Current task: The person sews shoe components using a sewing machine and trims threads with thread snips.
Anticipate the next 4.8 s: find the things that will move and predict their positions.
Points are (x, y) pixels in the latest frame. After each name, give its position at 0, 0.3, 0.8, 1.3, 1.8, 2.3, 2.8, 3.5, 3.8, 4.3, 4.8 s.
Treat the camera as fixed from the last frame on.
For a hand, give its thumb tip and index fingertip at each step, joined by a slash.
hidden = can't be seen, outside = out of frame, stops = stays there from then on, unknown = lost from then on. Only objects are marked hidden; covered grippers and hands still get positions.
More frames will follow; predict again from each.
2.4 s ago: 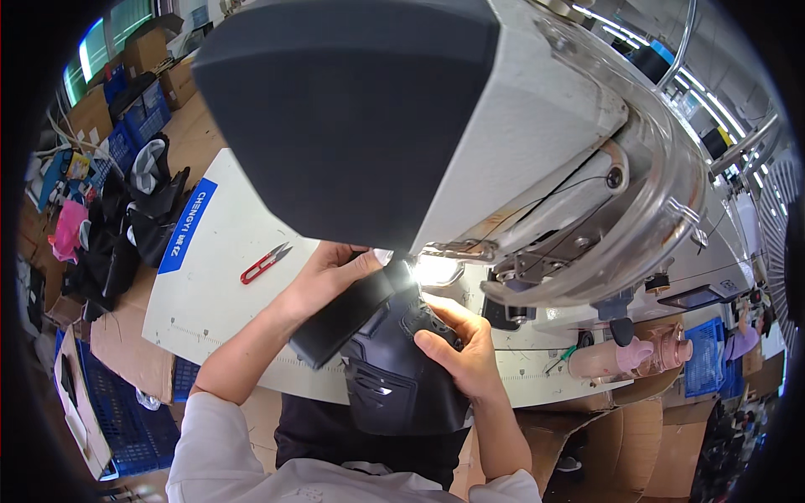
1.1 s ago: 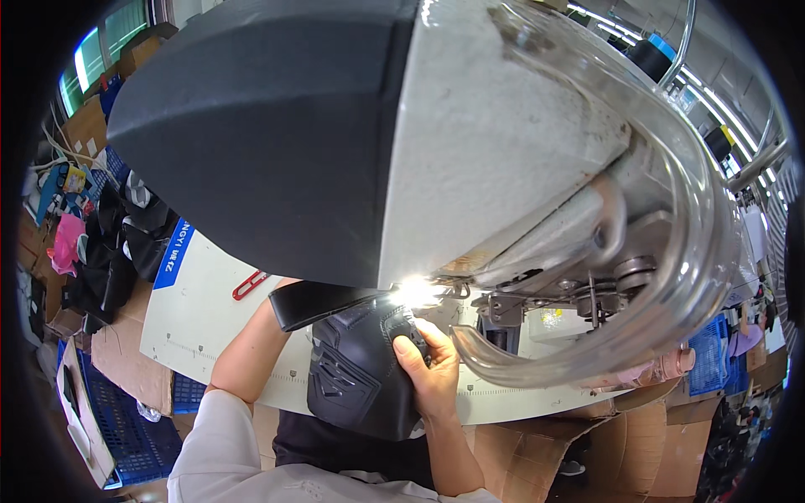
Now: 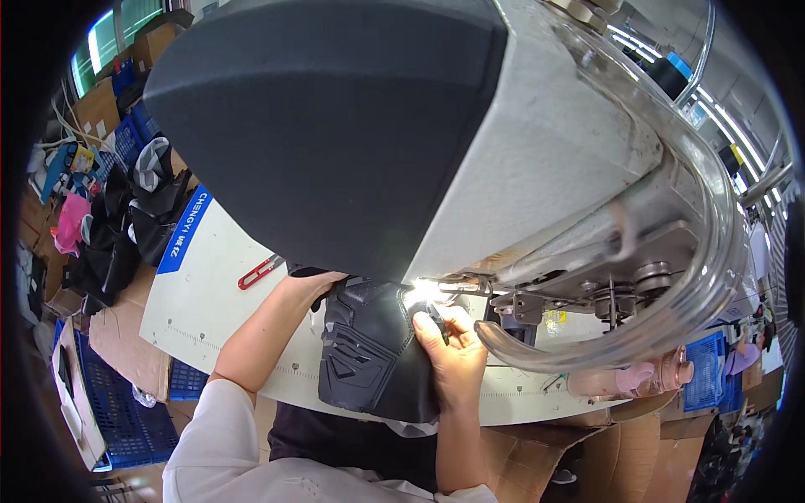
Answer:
black shoe upper: (377, 346) (395, 351) (393, 345) (385, 342) (365, 336) (364, 331) (358, 331) (350, 325) (350, 327) (400, 342) (391, 340)
red thread snips: (260, 270) (260, 270) (260, 270) (220, 268) (208, 274) stops
left hand: (351, 250)/(361, 236) (347, 285)/(357, 269) (347, 264)/(356, 247) (228, 296)/(215, 259) (326, 391)/(319, 313) (353, 338)/(339, 279) (339, 321)/(338, 260) (337, 301)/(340, 253) (334, 302)/(339, 254) (400, 372)/(372, 335) (384, 362)/(366, 322)
right hand: (421, 325)/(428, 315) (431, 328)/(440, 320) (438, 317)/(443, 316) (438, 310)/(442, 311) (420, 311)/(421, 317) (412, 334)/(430, 314) (405, 328)/(427, 312) (401, 323)/(424, 311) (396, 321)/(419, 310) (443, 319)/(449, 300) (440, 321)/(449, 303)

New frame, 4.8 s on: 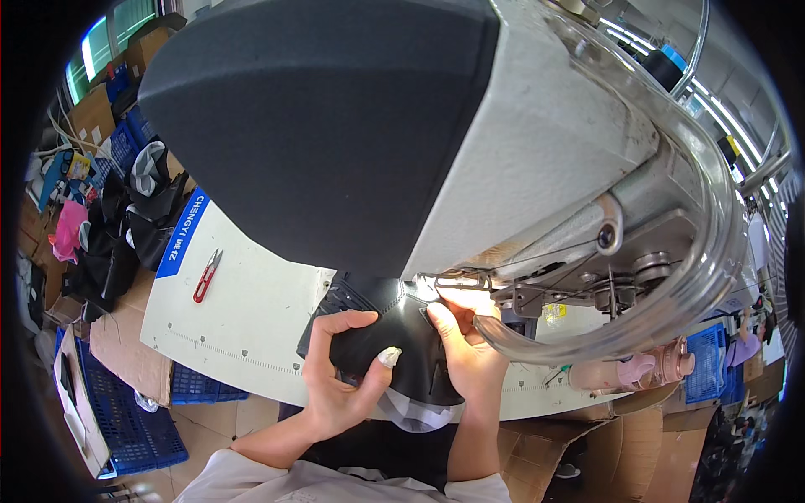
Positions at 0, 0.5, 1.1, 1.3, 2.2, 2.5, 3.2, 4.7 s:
black shoe upper: (390, 337) (373, 343) (358, 330) (348, 327) (343, 323) (333, 312) (340, 321) (374, 355)
left hand: (383, 360)/(364, 320) (359, 330)/(353, 284) (340, 293)/(349, 248) (337, 273)/(342, 254) (354, 269)/(364, 255) (334, 251)/(349, 244) (353, 267)/(362, 248) (391, 306)/(377, 287)
right hand: (438, 317)/(447, 298) (421, 307)/(434, 291) (411, 303)/(430, 291) (406, 310)/(430, 293) (397, 314)/(429, 291) (394, 310)/(426, 290) (398, 311)/(426, 285) (402, 340)/(410, 331)

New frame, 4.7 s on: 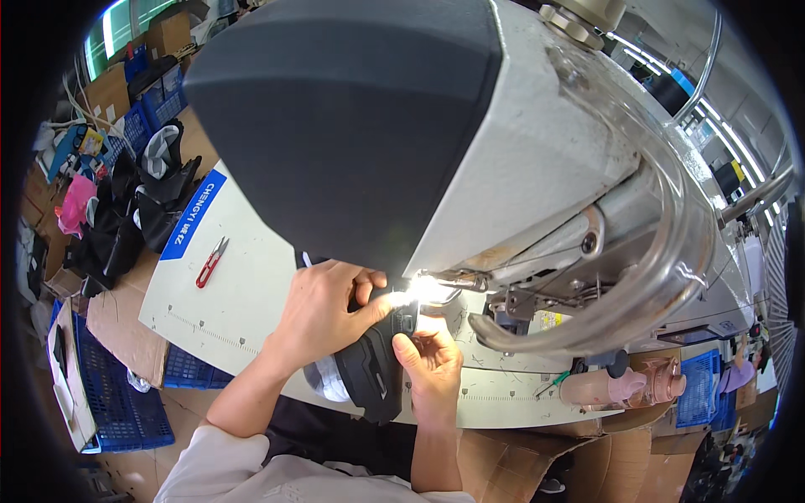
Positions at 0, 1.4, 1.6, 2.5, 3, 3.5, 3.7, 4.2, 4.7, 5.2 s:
black shoe upper: (367, 352) (366, 350) (373, 348) (378, 354) (368, 346) (364, 339) (373, 335) (379, 336) (377, 332) (331, 309)
left hand: (387, 306)/(375, 287) (376, 269)/(377, 270) (378, 287)/(378, 272) (392, 311)/(380, 292) (388, 298)/(383, 282) (377, 294)/(368, 286) (378, 288)/(377, 280) (382, 288)/(384, 277) (387, 282)/(384, 270) (333, 396)/(353, 328)
right hand: (396, 340)/(404, 332) (399, 329)/(405, 321) (417, 340)/(404, 332) (419, 348)/(389, 374) (412, 337)/(381, 358) (420, 330)/(382, 341) (430, 327)/(390, 335) (428, 311)/(384, 332) (427, 308)/(385, 325) (404, 315)/(346, 343)

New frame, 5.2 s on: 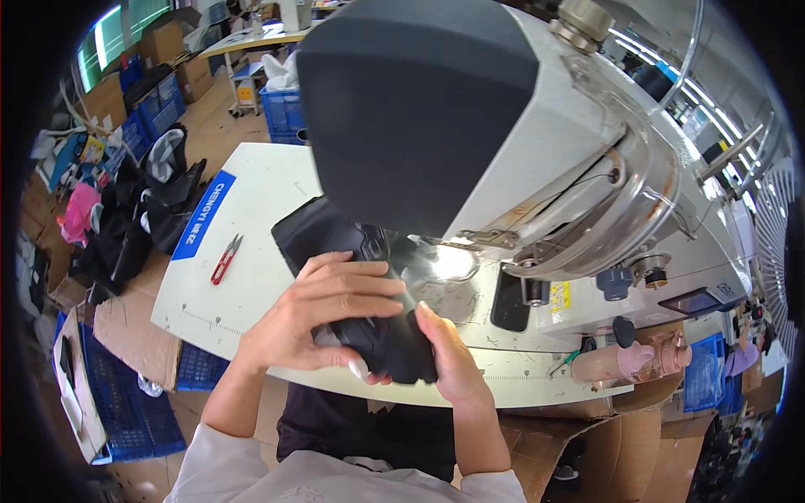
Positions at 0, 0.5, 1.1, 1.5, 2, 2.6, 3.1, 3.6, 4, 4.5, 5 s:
black shoe upper: (365, 289) (317, 288) (346, 348) (370, 313) (376, 299) (365, 264) (370, 307) (372, 310) (373, 309) (373, 310) (385, 299)
left hand: (371, 372)/(386, 307) (192, 249)/(233, 240) (318, 311)/(325, 287) (366, 255)/(374, 234) (396, 218)/(406, 201) (411, 325)/(415, 317) (422, 286)/(383, 275) (412, 276)/(385, 293) (420, 271)/(389, 289) (423, 267)/(391, 283) (397, 279)/(393, 266)
right hand: (434, 293)/(377, 325) (303, 331)/(328, 310) (350, 345)/(385, 338) (413, 312)/(425, 301) (428, 289)/(426, 310) (419, 305)/(422, 299) (411, 304)/(420, 304) (412, 304)/(421, 294) (417, 295)/(425, 293) (420, 294)/(429, 297) (415, 324)/(427, 331)

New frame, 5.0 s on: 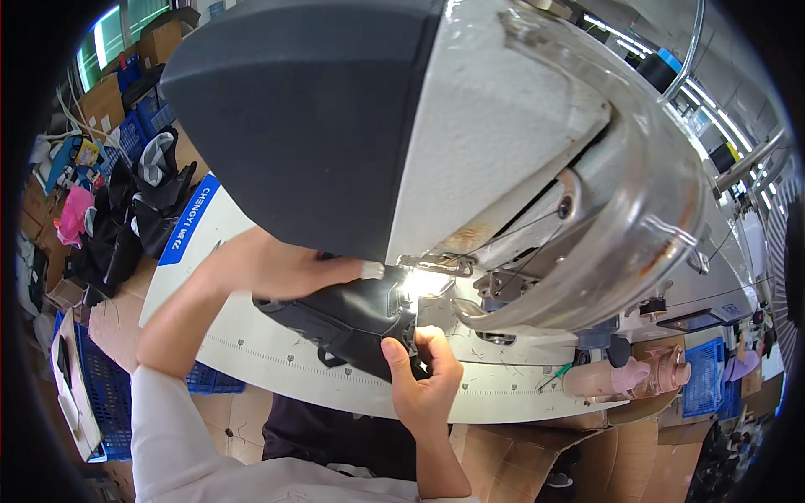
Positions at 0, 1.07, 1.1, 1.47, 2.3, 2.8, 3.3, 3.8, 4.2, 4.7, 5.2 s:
black shoe upper: (350, 314) (345, 330) (345, 331) (351, 327) (359, 321) (359, 315) (357, 312) (363, 315) (365, 317) stops
left hand: (357, 296)/(354, 282) (382, 302)/(352, 300) (383, 299)/(353, 298) (387, 284)/(369, 280) (353, 292)/(368, 255) (360, 281)/(373, 254) (361, 280)/(372, 256) (359, 280)/(371, 256) (360, 326)/(359, 274) (376, 332)/(370, 280) (366, 304)/(369, 261)
right hand: (384, 340)/(398, 346) (381, 338)/(396, 345) (380, 336)/(395, 344) (383, 326)/(397, 336) (390, 343)/(415, 318) (396, 326)/(418, 307) (397, 321)/(417, 305) (400, 327)/(419, 307) (423, 321)/(432, 298) (441, 324)/(444, 308) (432, 311)/(437, 290)

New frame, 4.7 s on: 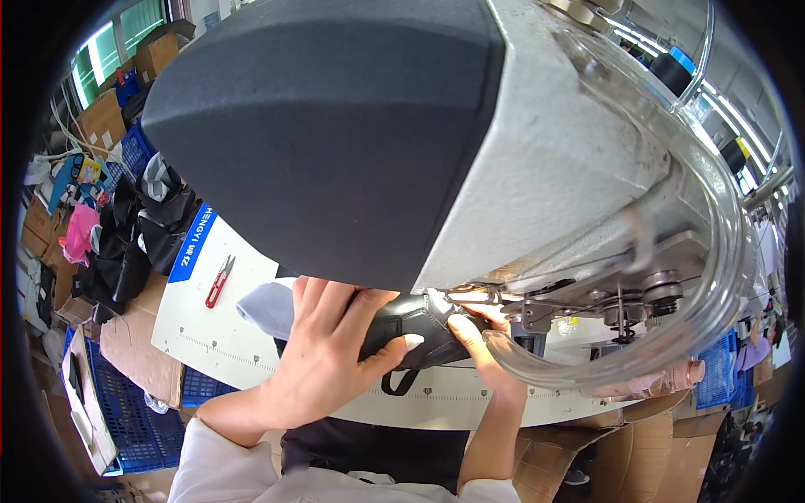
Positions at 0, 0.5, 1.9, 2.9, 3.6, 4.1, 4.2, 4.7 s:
left hand: (396, 345)/(390, 296) (386, 318)/(387, 275) (380, 359)/(416, 323) (361, 331)/(396, 302) (416, 359)/(427, 329) (406, 355)/(425, 319) (395, 353)/(419, 315) (373, 326)/(403, 302)
right hand: (457, 331)/(460, 315) (450, 321)/(454, 300) (464, 277)/(466, 264) (468, 289)/(480, 287) (495, 283)/(506, 283) (485, 289)/(497, 289) (483, 292)/(495, 292) (463, 297)/(475, 298)

